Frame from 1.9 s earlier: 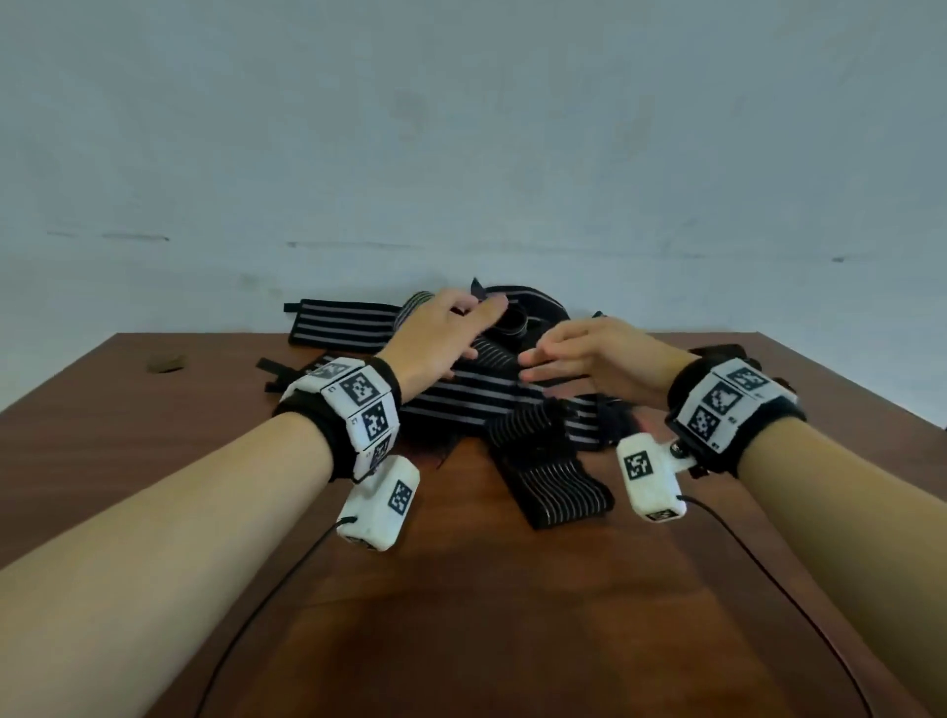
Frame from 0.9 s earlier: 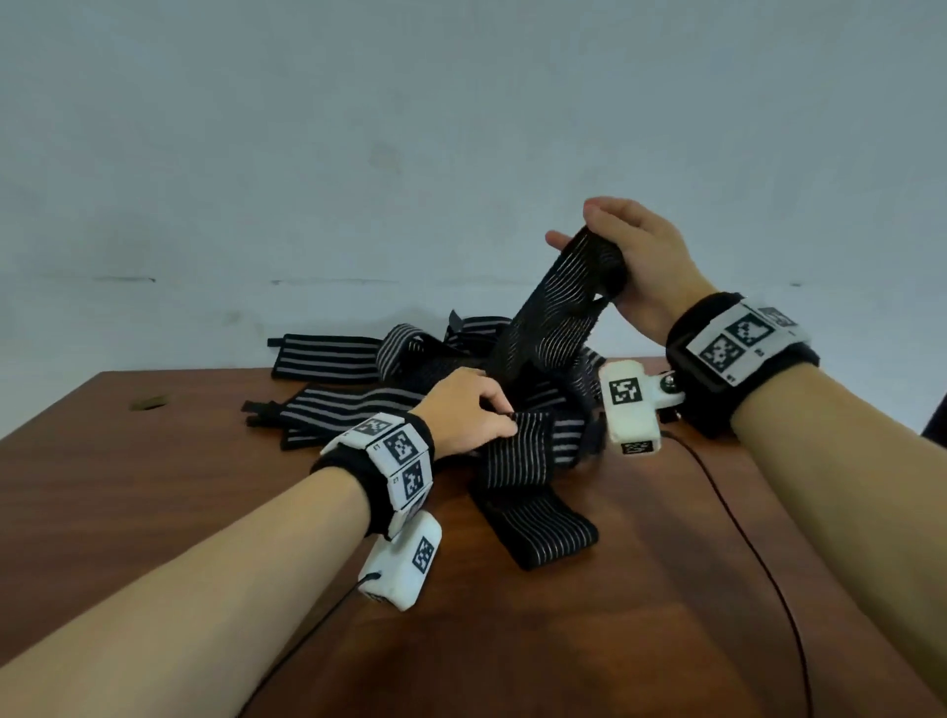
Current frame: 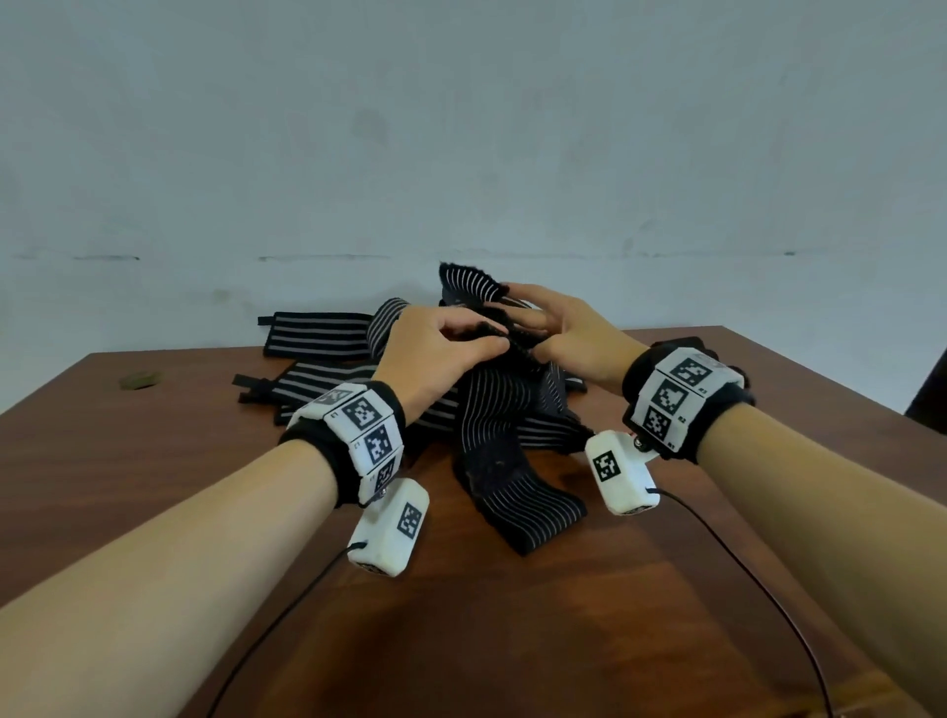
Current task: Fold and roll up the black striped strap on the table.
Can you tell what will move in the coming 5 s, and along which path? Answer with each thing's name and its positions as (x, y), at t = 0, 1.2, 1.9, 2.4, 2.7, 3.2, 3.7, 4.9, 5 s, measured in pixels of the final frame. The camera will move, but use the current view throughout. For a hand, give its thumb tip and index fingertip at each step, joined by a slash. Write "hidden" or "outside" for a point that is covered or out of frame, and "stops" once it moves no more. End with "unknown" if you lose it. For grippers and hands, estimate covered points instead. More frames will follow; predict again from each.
black strap with thin stripes: (496, 415) (419, 351) (434, 370) (437, 462) (444, 403) (421, 330) (440, 373) (395, 406) (391, 412)
left hand: (501, 343)/(503, 329) (387, 240)/(395, 239) (335, 274)/(355, 272) (384, 418)/(395, 421) (373, 354)/(391, 357) (357, 305)/(400, 289) (444, 336)/(449, 340) (297, 277)/(326, 257) (284, 280)/(311, 258)
right hand: (542, 363)/(502, 293) (502, 253)/(497, 243) (480, 280)/(471, 308) (485, 426)/(489, 432) (495, 338)/(495, 348) (489, 194)/(463, 193) (500, 276)/(472, 278) (463, 364)/(471, 359) (466, 378)/(458, 361)

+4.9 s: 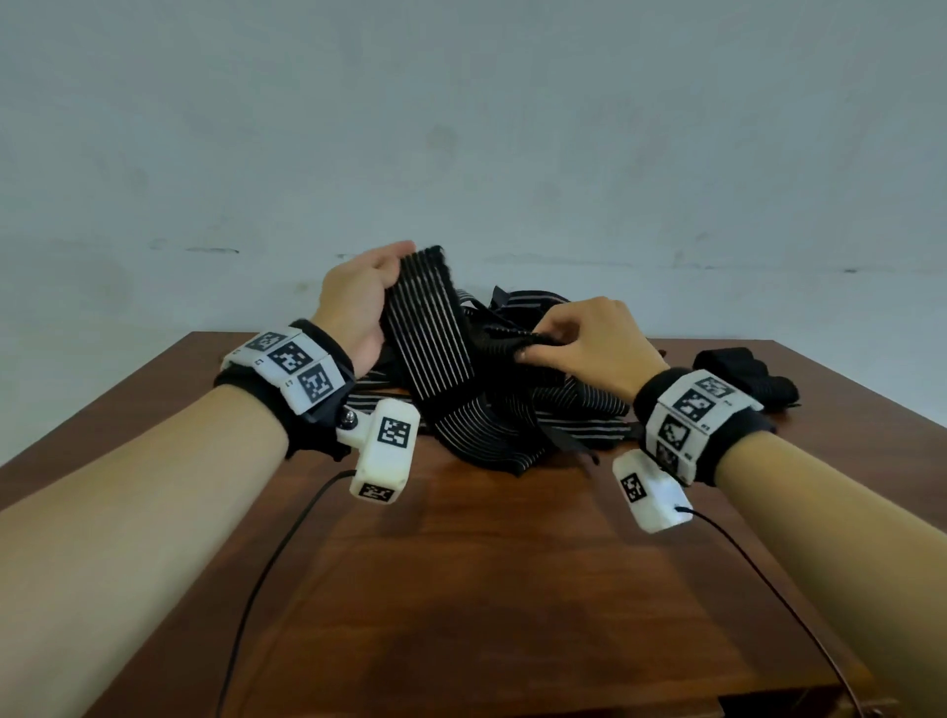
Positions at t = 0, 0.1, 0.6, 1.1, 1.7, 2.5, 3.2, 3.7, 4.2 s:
black strap with thin stripes: (473, 378) (470, 381) (488, 386) (510, 372) (473, 358) (487, 403) (460, 466) (457, 473) (453, 479)
left hand: (389, 268)/(414, 252) (378, 271)/(402, 253) (479, 301)/(490, 293) (482, 302)/(478, 282) (461, 195)/(467, 230) (453, 243)/(465, 238) (424, 341)/(441, 341) (421, 332)/(454, 348) (424, 356)/(452, 357)
right hand: (525, 351)/(533, 348) (528, 363)/(521, 349) (523, 328)/(510, 332) (559, 264)/(551, 281) (497, 248)/(466, 239) (493, 295)/(478, 301) (470, 356)/(477, 347) (471, 360)/(478, 351) (466, 371)/(485, 381)

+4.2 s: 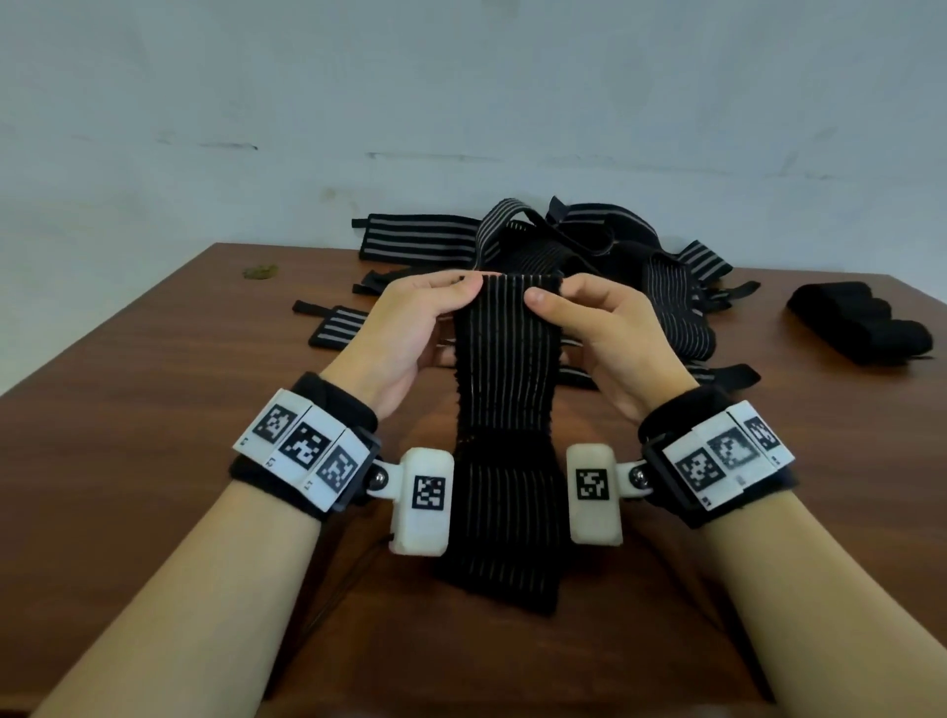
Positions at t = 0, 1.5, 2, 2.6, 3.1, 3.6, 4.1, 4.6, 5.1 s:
black strap with thin stripes: (506, 429) (502, 436) (504, 442) (505, 436) (499, 433) (506, 434) (503, 415) stops
left hand: (475, 278)/(510, 281) (476, 306)/(492, 314) (482, 302)/(499, 312) (483, 299)/(495, 317) (484, 309)/(490, 298) (486, 288)/(503, 318) (481, 320)/(478, 276) (489, 325)/(485, 291) (484, 297)/(495, 298)
right hand: (528, 299)/(554, 314) (524, 324)/(515, 302) (526, 334)/(520, 312) (520, 323)/(513, 316) (517, 317)/(507, 306) (512, 339)/(511, 296) (508, 344)/(496, 331) (522, 305)/(515, 292) (515, 315)/(512, 289)

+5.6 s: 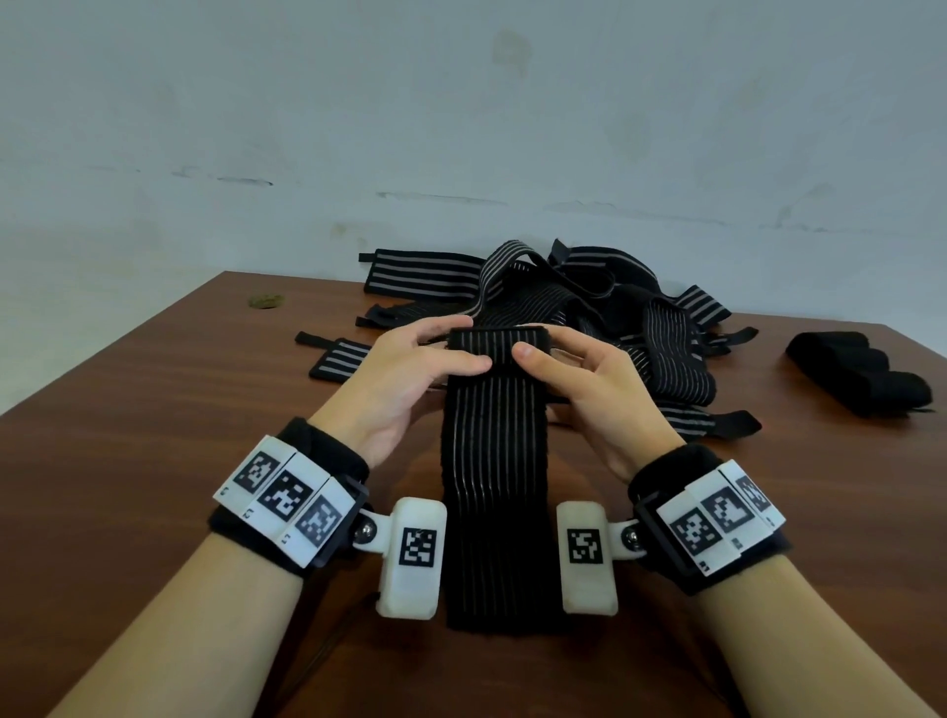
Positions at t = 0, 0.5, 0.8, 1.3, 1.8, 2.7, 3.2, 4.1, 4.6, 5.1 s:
black strap with thin stripes: (497, 444) (491, 447) (493, 429) (489, 433) (469, 367) (480, 393) (502, 425) (507, 396) (507, 393) (503, 387)
left hand: (484, 361)/(485, 321) (481, 325)/(502, 351) (473, 328)/(494, 328) (473, 326)/(490, 347) (432, 299)/(437, 279) (474, 333)/(476, 303) (485, 321)/(510, 353) (473, 329)/(505, 336) (476, 325)/(502, 341) (489, 343)/(503, 349)
right hand: (523, 351)/(511, 334) (510, 373)/(509, 330) (534, 331)/(507, 341) (517, 366)/(509, 335) (505, 368)/(485, 391) (502, 369)/(494, 338) (515, 374)/(507, 342) (533, 349)/(522, 325) (530, 362)/(528, 322) (510, 366)/(515, 337)

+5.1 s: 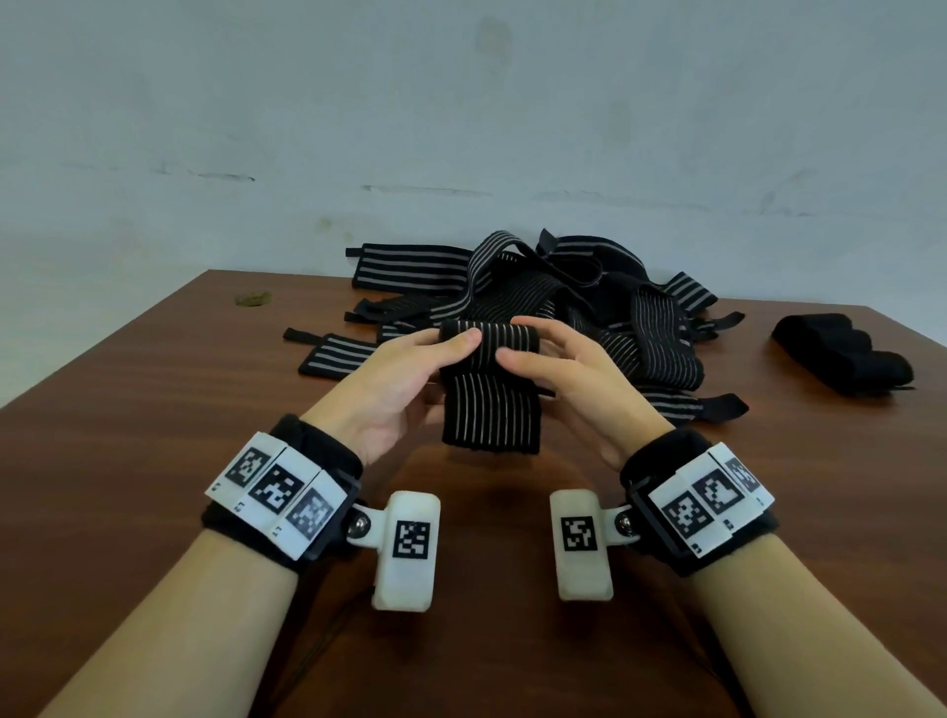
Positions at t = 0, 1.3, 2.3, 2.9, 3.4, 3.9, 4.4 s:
black strap with thin stripes: (490, 378) (490, 351) (918, 379) (904, 396) (924, 397) stops
black strap with thin stripes: (661, 339) (661, 339) (661, 339) (661, 339) (661, 339) (623, 318) (610, 255)
left hand: (475, 333)/(489, 339) (474, 345)/(476, 336) (877, 360)/(860, 355) (887, 331)/(857, 373) (656, 231)/(668, 272) (473, 246)/(496, 277) (570, 216)/(614, 263)
right hand: (497, 356)/(501, 326) (510, 350)/(502, 329) (943, 378)/(932, 379) (935, 408)/(923, 404) (747, 344)/(758, 331) (623, 338)/(623, 337) (618, 212)/(595, 220)

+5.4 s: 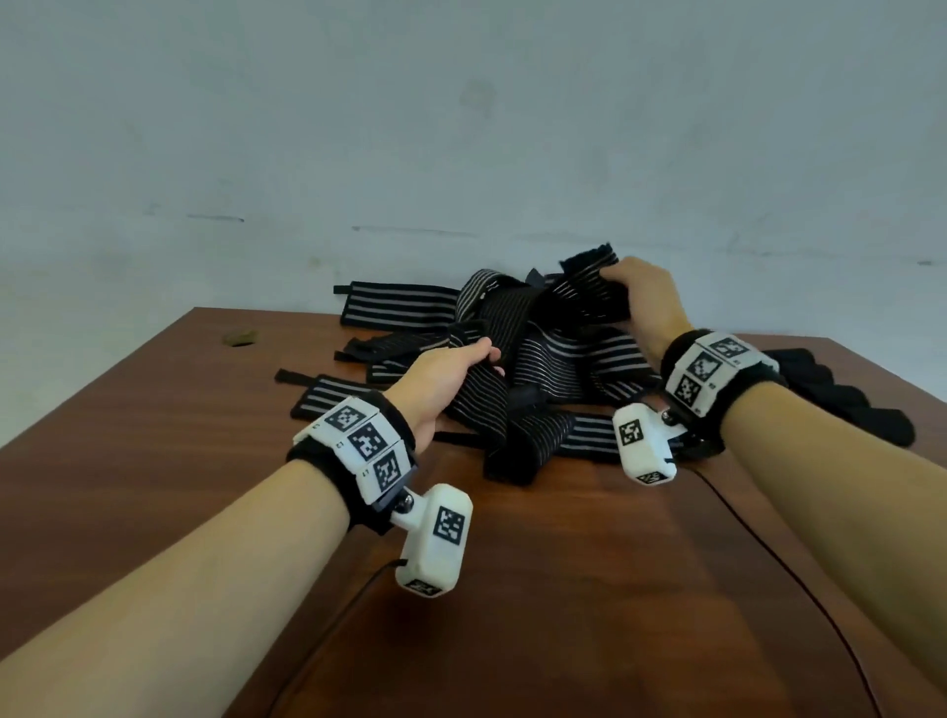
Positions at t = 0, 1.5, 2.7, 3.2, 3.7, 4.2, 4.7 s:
black strap with thin stripes: (533, 363) (465, 374) (494, 365) (519, 365) (524, 397) (546, 409) (554, 415)
left hand: (488, 338)/(505, 355) (443, 240)/(450, 253) (535, 266)/(541, 295) (460, 289)/(461, 268) (411, 313)/(335, 278) (421, 366)/(322, 291) (516, 529)/(521, 449)
right hand: (602, 272)/(600, 281) (502, 370)/(501, 363) (490, 323)/(489, 292) (541, 291)/(538, 310) (578, 296)/(577, 280) (581, 299)/(585, 275) (603, 325)/(555, 351)

